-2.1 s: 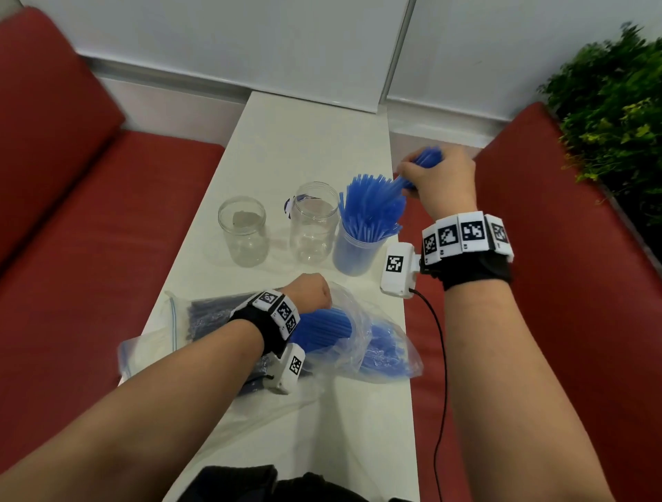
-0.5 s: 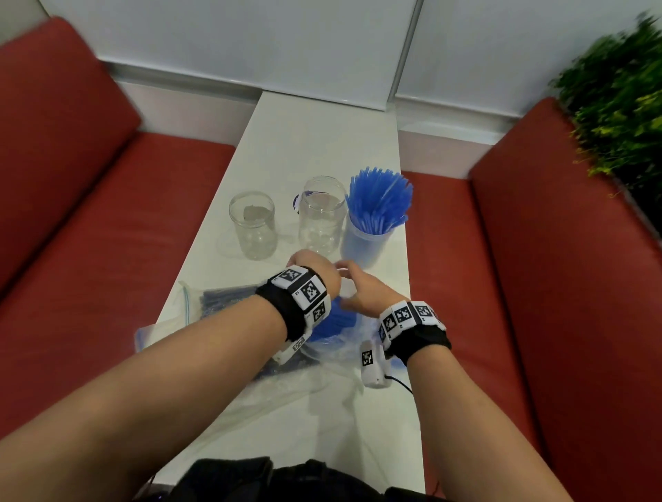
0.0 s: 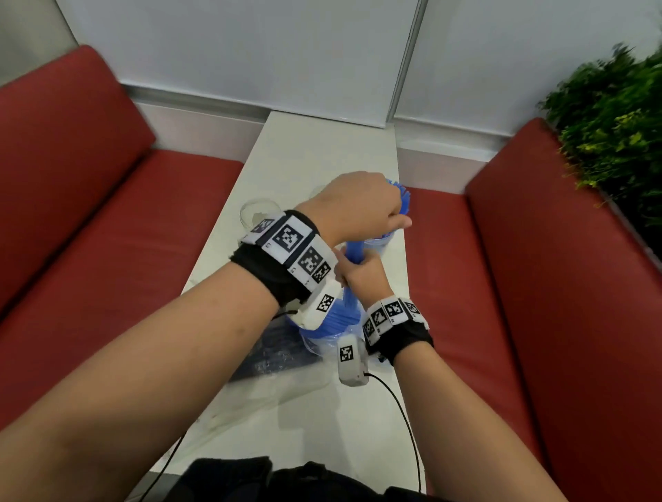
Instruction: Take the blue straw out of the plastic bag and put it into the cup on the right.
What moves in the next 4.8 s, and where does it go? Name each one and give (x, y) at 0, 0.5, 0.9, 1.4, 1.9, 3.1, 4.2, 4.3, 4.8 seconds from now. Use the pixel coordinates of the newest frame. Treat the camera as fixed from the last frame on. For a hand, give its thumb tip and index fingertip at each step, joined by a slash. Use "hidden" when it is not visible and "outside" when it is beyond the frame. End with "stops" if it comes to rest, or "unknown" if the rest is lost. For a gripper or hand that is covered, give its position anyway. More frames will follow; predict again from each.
bunch of blue straws: (355, 255) (416, 164) (411, 166) (376, 227) (410, 163) hidden hidden hidden hidden
bunch of blue straws: hidden hidden hidden hidden hidden hidden (337, 276) (340, 265) (412, 170)
clear plastic bag of blue straws: (333, 329) (333, 329) (333, 329) (333, 329) (333, 329) (359, 292) (362, 331) stops
left hand: (411, 219)/(371, 225) (354, 226)/(368, 261) (377, 224)/(396, 237) (352, 266)/(356, 271) (325, 233)/(336, 249) (323, 305)/(325, 305) (355, 261)/(335, 257) (386, 239)/(348, 240) (337, 196)/(352, 227)
right hand: (329, 251)/(344, 268) (364, 152)/(394, 188) (357, 168)/(388, 202) (375, 204)/(379, 208) (420, 138)/(423, 137) (350, 207)/(373, 188) (316, 280)/(320, 288) (312, 263)/(325, 283) (375, 142)/(396, 179)

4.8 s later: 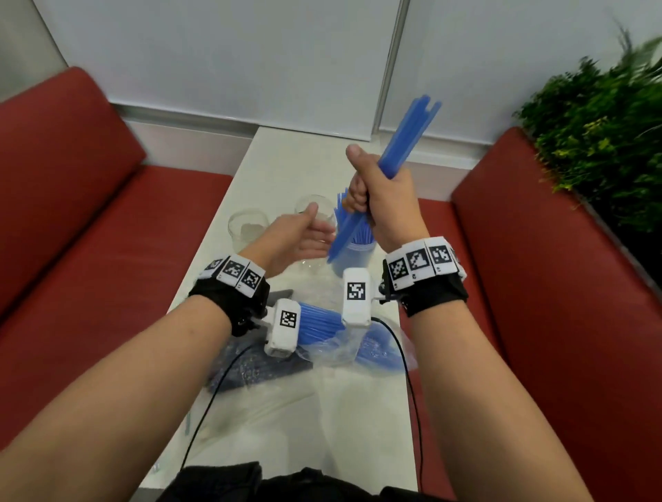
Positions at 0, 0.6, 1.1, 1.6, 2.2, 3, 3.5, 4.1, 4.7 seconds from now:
bunch of blue straws: (384, 176) (375, 184) (341, 227) (385, 174) (364, 211) hidden hidden hidden hidden
bunch of blue straws: hidden hidden hidden hidden hidden (314, 327) (314, 305) (363, 182) (346, 193)
clear plastic bag of blue straws: (349, 335) (349, 335) (349, 335) (349, 335) (341, 296) (333, 312) (321, 331) (347, 332) (347, 332)
left hand: (317, 204)/(333, 233) (336, 227)/(346, 239) (317, 250)/(320, 265) (317, 273)/(320, 284) (315, 326)/(317, 313) (305, 305)/(303, 308) (299, 286)/(293, 285) (289, 211)/(302, 232) (331, 244)/(342, 250)
right hand: (348, 152)/(370, 185) (334, 180)/(352, 209) (338, 206)/(344, 212) (395, 150)/(397, 155) (354, 205)/(365, 200) (333, 226)/(323, 204) (310, 321)/(307, 306) (325, 181)/(340, 200) (325, 153)/(341, 175)

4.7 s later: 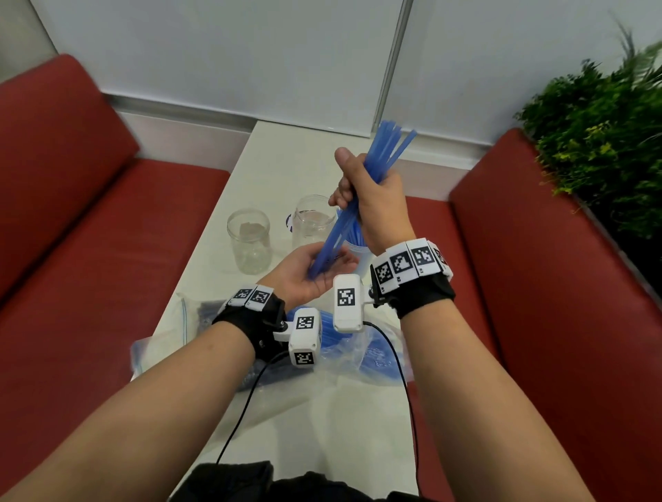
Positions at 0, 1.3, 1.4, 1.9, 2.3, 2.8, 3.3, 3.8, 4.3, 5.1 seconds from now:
bunch of blue straws: (357, 199) (351, 223) (366, 192) (381, 193) hidden hidden hidden hidden hidden hidden
bunch of blue straws: hidden hidden hidden hidden hidden hidden (313, 318) (304, 293) (317, 254) (369, 197)
clear plastic bag of blue straws: (351, 344) (351, 344) (351, 344) (354, 329) (356, 338) (350, 334) (333, 325) (315, 332) (350, 335) (350, 335)
left hand: (336, 248)/(348, 255) (322, 257)/(322, 261) (315, 252)/(324, 259) (327, 297)/(325, 300) (327, 339)/(330, 310) (308, 315)/(314, 312) (291, 303)/(291, 307) (277, 277)/(274, 282) (379, 215)/(343, 226) (353, 254)/(362, 259)
right hand: (336, 156)/(352, 179) (346, 214)/(346, 213) (364, 186)/(365, 186) (380, 188)/(380, 190) (362, 190)/(370, 177) (346, 202)/(365, 186) (342, 221)/(346, 201) (293, 315)/(301, 271) (298, 248)/(301, 254) (339, 170)/(360, 189)

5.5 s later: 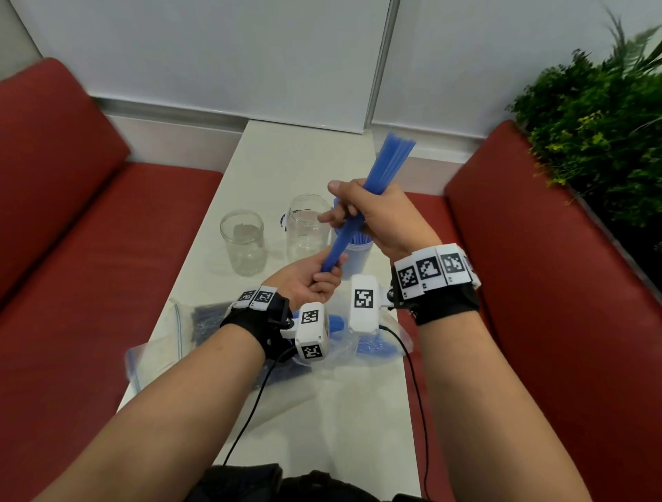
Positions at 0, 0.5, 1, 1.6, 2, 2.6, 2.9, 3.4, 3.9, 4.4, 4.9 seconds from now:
bunch of blue straws: (364, 202) (375, 182) (370, 197) hidden hidden hidden hidden hidden hidden hidden hidden
bunch of blue straws: hidden hidden hidden hidden hidden (317, 311) (320, 291) (326, 259) (362, 185) (347, 207) (348, 207)
clear plastic bag of blue straws: (348, 335) (348, 335) (343, 322) (345, 317) (342, 316) (330, 323) (325, 330) (334, 328) stops
left hand: (345, 254)/(343, 265) (309, 258)/(321, 269) (313, 289)/(315, 294) (317, 331)/(312, 315) (303, 315)/(305, 320) (293, 303)/(292, 301) (308, 271)/(303, 273) (382, 217)/(358, 232) (312, 245)/(345, 269) (333, 257)/(336, 264) (326, 251)/(329, 268)
right hand: (331, 189)/(352, 210) (365, 167)/(367, 175) (363, 184)/(366, 191) (344, 189)/(349, 179) (339, 203)/(356, 188) (325, 286)/(310, 266) (307, 301)/(313, 305) (300, 260)/(310, 263) (327, 162)/(346, 185) (318, 178)/(343, 199) (313, 199)/(339, 213)

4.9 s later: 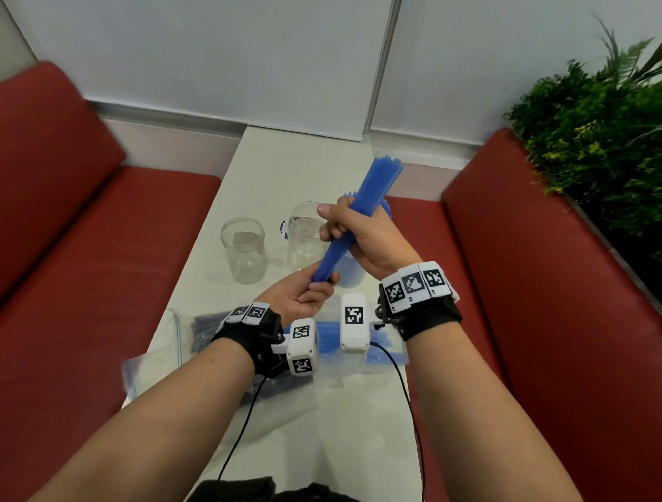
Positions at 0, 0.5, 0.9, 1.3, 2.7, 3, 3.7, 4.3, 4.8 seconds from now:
bunch of blue straws: (355, 218) (336, 246) (388, 153) (377, 200) hidden hidden hidden hidden hidden
bunch of blue straws: hidden hidden hidden hidden (316, 328) (308, 309) (331, 255) (354, 199) (355, 209)
clear plastic bag of blue straws: (340, 343) (340, 343) (340, 343) (354, 324) (334, 321) (328, 334) (343, 347) stops
left hand: (331, 262)/(335, 279) (314, 273)/(315, 289) (309, 270)/(316, 279) (322, 309)/(322, 313) (293, 316)/(292, 323) (288, 308)/(279, 310) (370, 174)/(371, 182) (335, 256)/(360, 268) (337, 259)/(334, 268)
right hand: (320, 211)/(347, 226) (324, 234)/(331, 235) (375, 139)/(385, 141) (369, 189)/(374, 192) (349, 227)/(346, 204) (307, 314)/(297, 280) (302, 258)/(323, 275) (315, 190)/(335, 211) (313, 208)/(340, 237)

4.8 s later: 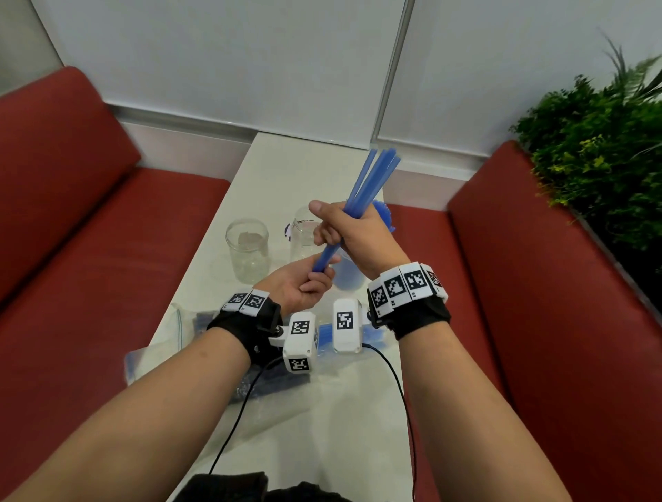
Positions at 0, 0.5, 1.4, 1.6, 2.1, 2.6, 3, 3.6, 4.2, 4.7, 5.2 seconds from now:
bunch of blue straws: (353, 210) (357, 227) (367, 213) hidden hidden hidden hidden hidden hidden hidden hidden
bunch of blue straws: hidden hidden hidden hidden (320, 329) (311, 325) (307, 300) (318, 264) (369, 186) (352, 227) (387, 181)
clear plastic bag of blue straws: (335, 335) (335, 335) (332, 309) (333, 312) (324, 313) (317, 323) (321, 329) (331, 330) stops
left hand: (335, 260)/(332, 267) (296, 274)/(309, 281) (320, 338)/(306, 325) (312, 352)/(308, 325) (300, 336)/(300, 332) (292, 320)/(289, 323) (289, 279)/(285, 279) (386, 209)/(357, 220) (339, 247)/(363, 258) (330, 267)/(331, 274) (312, 294)/(314, 305)
right hand: (312, 208)/(337, 236) (358, 220)/(355, 220) (362, 188)/(369, 176) (361, 188)/(359, 184) (345, 215)/(369, 204) (348, 221)/(357, 200) (298, 312)/(297, 269) (291, 258)/(316, 274) (328, 181)/(353, 205) (320, 224)/(338, 242) (382, 172)/(384, 171)

